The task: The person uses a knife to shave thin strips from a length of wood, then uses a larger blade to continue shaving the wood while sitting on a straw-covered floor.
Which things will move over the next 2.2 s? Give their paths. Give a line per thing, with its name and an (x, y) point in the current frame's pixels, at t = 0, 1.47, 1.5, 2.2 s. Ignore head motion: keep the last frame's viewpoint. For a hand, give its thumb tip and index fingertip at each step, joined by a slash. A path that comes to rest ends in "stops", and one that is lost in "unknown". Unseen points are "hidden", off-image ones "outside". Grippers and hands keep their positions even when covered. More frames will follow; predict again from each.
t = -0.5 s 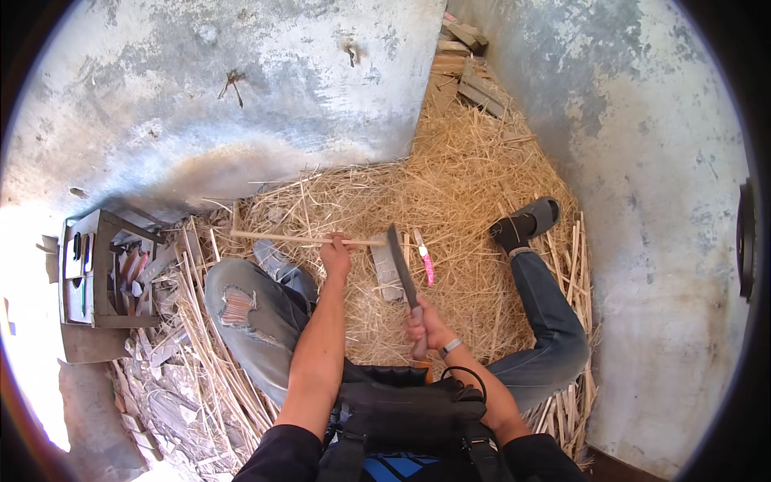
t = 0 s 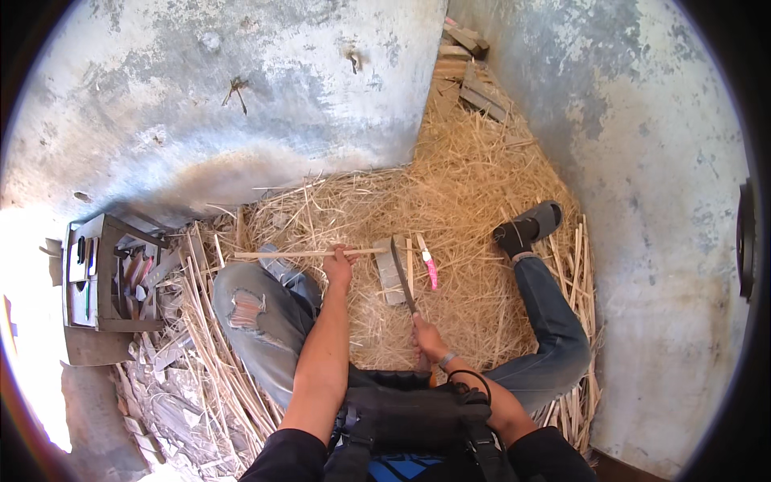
right hand: (416, 313)/(413, 333) (420, 302)/(419, 323) stops

